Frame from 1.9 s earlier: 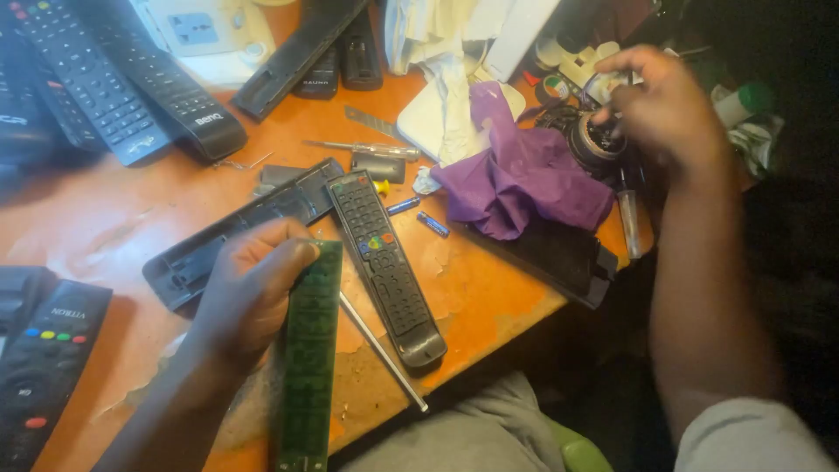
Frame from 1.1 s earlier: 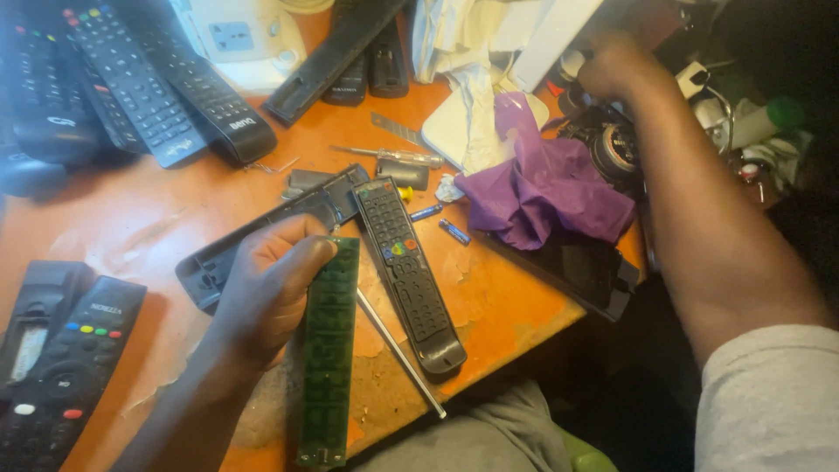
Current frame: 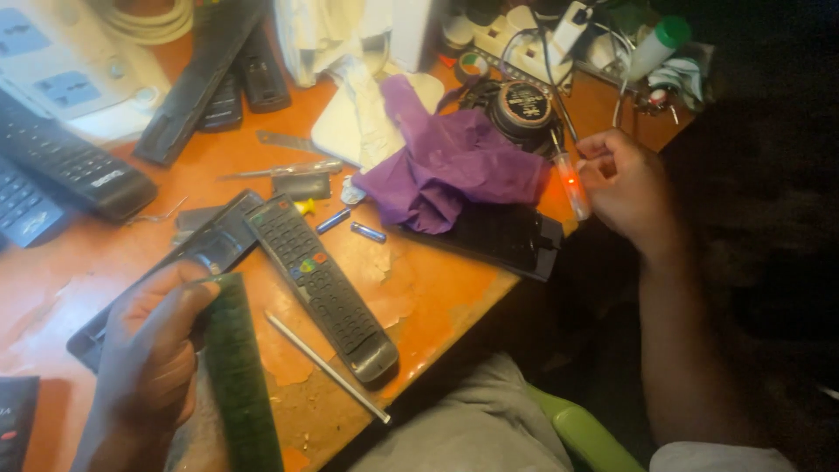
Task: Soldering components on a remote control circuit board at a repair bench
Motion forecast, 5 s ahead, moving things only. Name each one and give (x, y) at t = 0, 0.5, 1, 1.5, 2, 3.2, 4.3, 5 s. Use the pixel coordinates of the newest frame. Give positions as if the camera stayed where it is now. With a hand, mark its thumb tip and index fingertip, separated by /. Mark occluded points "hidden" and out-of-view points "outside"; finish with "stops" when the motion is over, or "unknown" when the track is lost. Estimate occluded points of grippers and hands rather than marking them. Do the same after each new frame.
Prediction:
purple cloth bag: (446, 164) (446, 164) (446, 164) (446, 164) (446, 164) (450, 125) (412, 115) (412, 115)
black cable: (557, 92) (597, 102) (653, 51) (637, 76) (639, 73) (594, 90) stops
right hand: (582, 167)/(581, 152) (602, 145)/(611, 125) (664, 73)/(665, 72) (701, 53)/(690, 32) (676, 98)/(687, 77) (527, 111)/(522, 110) (581, 140)/(587, 127) (572, 162)/(587, 149)

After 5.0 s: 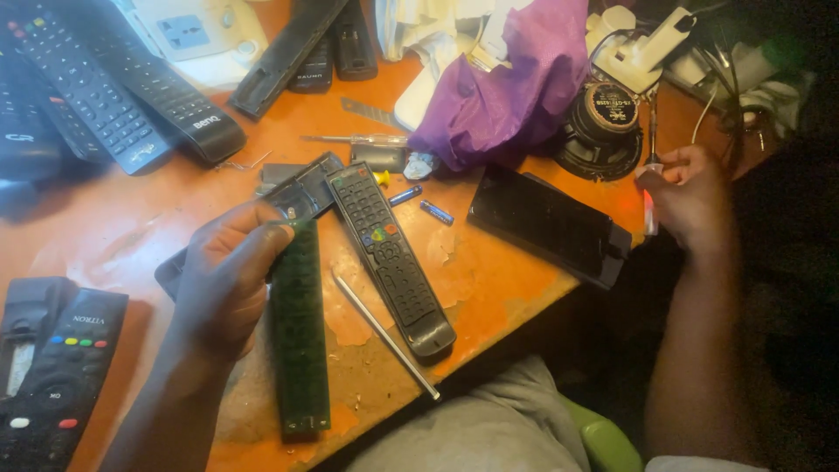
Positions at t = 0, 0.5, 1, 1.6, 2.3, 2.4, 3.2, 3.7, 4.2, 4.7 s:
green circuit board: (299, 329) (297, 329) (304, 331) (310, 331) (287, 353) (291, 359) (301, 371) (294, 363) stops
soldering iron with red light: (650, 191) (726, 197) (751, 428) (682, 406) (599, 286) (640, 268) (518, 304) (501, 287) (519, 266) (542, 275)
black smartphone: (540, 220) (540, 220) (540, 220) (540, 220) (540, 220) (540, 220) (459, 258) (460, 253) (479, 248) (496, 254)
dark grey power bank: (598, 249) (598, 249) (598, 249) (598, 249) (598, 249) (568, 225) (540, 207) stops
left hand: (288, 231)/(284, 253) (285, 230)/(283, 253) (288, 233)/(286, 257) (293, 233)/(287, 260) (315, 243)/(323, 269) (334, 259)/(350, 279) (360, 292)/(379, 309) (351, 283)/(369, 303) (347, 281)/(369, 301) (344, 277)/(363, 299)
right hand: (642, 173)/(660, 162) (737, 183)/(751, 165) (764, 452)/(709, 409) (705, 426)/(660, 384) (552, 274)/(575, 286) (585, 259)/(623, 271) (473, 329)/(507, 292) (466, 313)/(499, 280) (482, 309)/(519, 270) (512, 313)/(534, 256)

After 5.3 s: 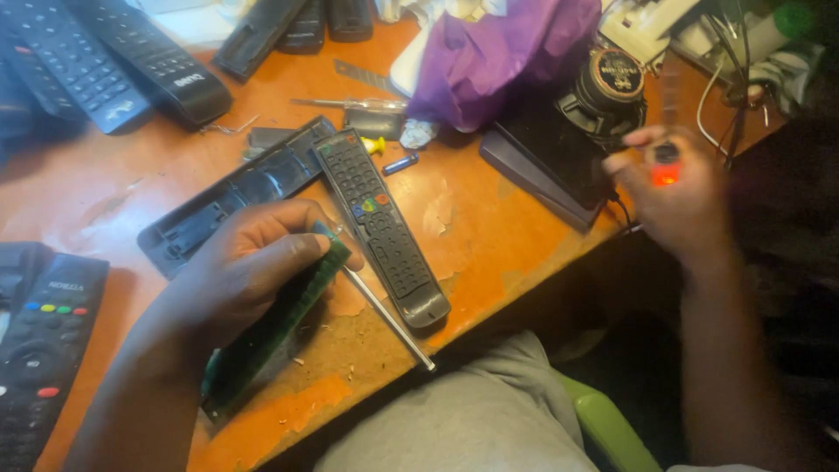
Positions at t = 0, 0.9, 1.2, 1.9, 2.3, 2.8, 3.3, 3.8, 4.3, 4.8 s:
green circuit board: (274, 326) (282, 319) (280, 320) (228, 290) (207, 315) (209, 317) (204, 311) (208, 310) (202, 313) (238, 300)
soldering iron with red light: (666, 163) (764, 268) (733, 306) (661, 396) (542, 415) (490, 345) (447, 284) (442, 289) (458, 273) (482, 245)
left hand: (329, 241)/(350, 265) (323, 237)/(345, 258) (321, 237)/(340, 265) (257, 189)/(263, 206) (254, 211)/(259, 233) (289, 229)/(289, 249) (285, 233)/(280, 247) (286, 232)/(287, 249) (289, 235)/(291, 242) (320, 279)/(305, 268)
right hand: (618, 165)/(633, 152) (785, 227)/(738, 268) unknown

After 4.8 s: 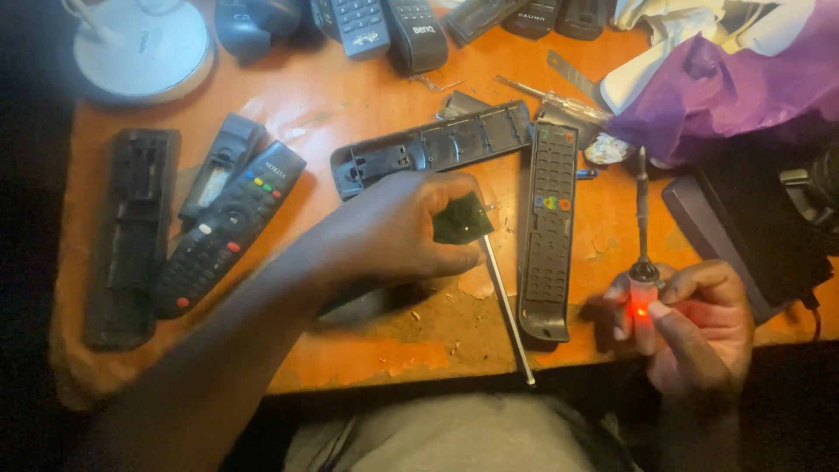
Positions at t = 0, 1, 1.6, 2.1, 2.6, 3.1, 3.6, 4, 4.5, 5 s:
green circuit board: (413, 249) (458, 236) (478, 220) (495, 292) (493, 265) stops
soldering iron with red light: (642, 295) (676, 291) (698, 284) (704, 286) (712, 288) (714, 290) (708, 293) (699, 293) stops
remote front shell with keypad: (549, 229) (521, 205) (513, 167) (518, 145) (516, 110) (537, 119) stops
short piece of solder wire: (438, 85) (438, 85) hidden hidden hidden hidden hidden hidden hidden (405, 58)
left hand: (475, 260)/(463, 243) (514, 263)/(530, 241) (518, 227)/(544, 190) (560, 307)/(583, 261) (546, 273)/(577, 220) (532, 227)/(555, 197) (385, 85)/(387, 86) (377, 86)/(383, 100) (387, 83)/(389, 88) (353, 47)/(354, 74)
right hand: (656, 312)/(670, 301) (692, 303)/(686, 295) (716, 278)/(677, 283) (678, 307)/(714, 277) (725, 311)/(722, 282) (740, 317)/(701, 289) (726, 316)/(693, 292) (723, 320)/(687, 293) (743, 322)/(683, 289) (740, 320)/(685, 287)

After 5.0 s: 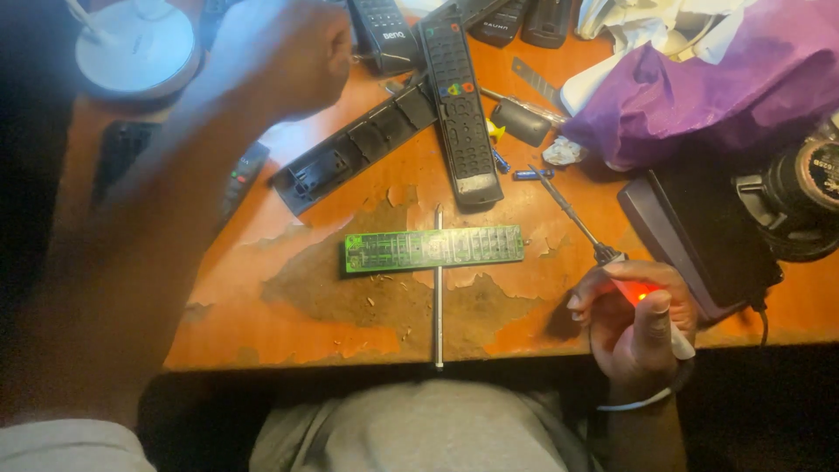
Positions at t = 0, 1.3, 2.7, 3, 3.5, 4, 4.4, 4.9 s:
soldering iron with red light: (625, 278) (632, 280) (628, 276) (629, 277) (630, 277) (618, 282) (567, 283) (576, 270)
short piece of solder wire: (364, 56) (492, 76) (342, 139) (346, 138) (348, 114) (487, 209) (509, 267) (514, 248)
left hand: (318, 46)/(317, 70) (457, 76)/(436, 67) (331, 115)/(338, 109) (340, 114)/(304, 125) (332, 121)/(340, 126) (476, 213)/(481, 211) (496, 274)/(493, 273) (507, 249)/(469, 256)
right hand: (655, 303)/(616, 275) (664, 303)/(623, 274) (657, 299)/(617, 274) (660, 300)/(618, 274) (658, 301)/(619, 275) (625, 303)/(603, 272) (518, 293)/(539, 273) (525, 263)/(538, 256)

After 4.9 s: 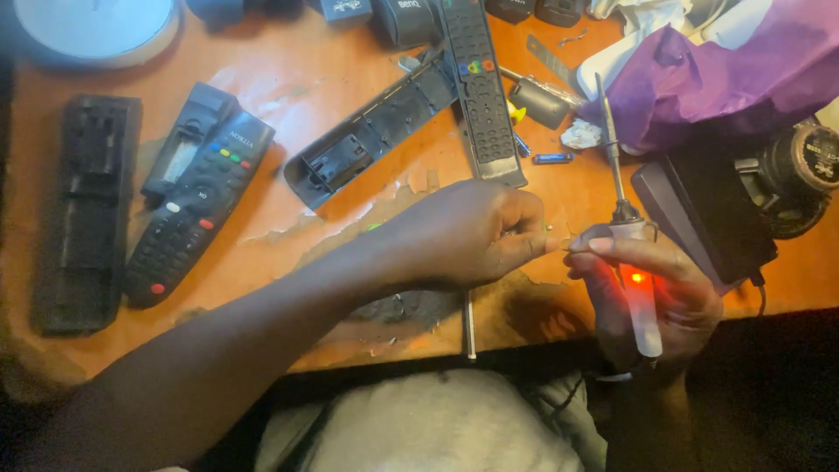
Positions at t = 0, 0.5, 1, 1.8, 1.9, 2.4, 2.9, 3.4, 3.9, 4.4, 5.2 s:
soldering iron with red light: (633, 262) (666, 265) (736, 301) (722, 267) (721, 268) (733, 278) (610, 298) (581, 274) (503, 203) (485, 188) (506, 226)
thin metal rod: (469, 317) (469, 317) (469, 317) (469, 317) (469, 317) (469, 317) (469, 317) (469, 317) (469, 317) (469, 317) (529, 288)
short piece of solder wire: (564, 241) (556, 232) (516, 232) (537, 228) (537, 228) (559, 199) (565, 268) (583, 214) hidden hidden hidden
left hand: (552, 241)/(508, 249) (544, 236)/(509, 241) (523, 231)/(508, 237) (529, 239)/(515, 238) (530, 239)/(515, 240) (536, 212)/(518, 212) (549, 271)/(552, 278) (593, 282)/(558, 279) (518, 187)/(521, 216) (522, 171)/(505, 185) (534, 229)/(510, 233)
right hand: (574, 256)/(595, 249) (630, 262)/(654, 234) (721, 329)/(699, 276) (736, 264)/(714, 265) (740, 262)/(712, 265) (688, 264)/(719, 248) (571, 296)/(573, 276) (556, 270)/(606, 238) (629, 179)/(628, 169) (499, 270)/(524, 291) (529, 334)/(544, 335)

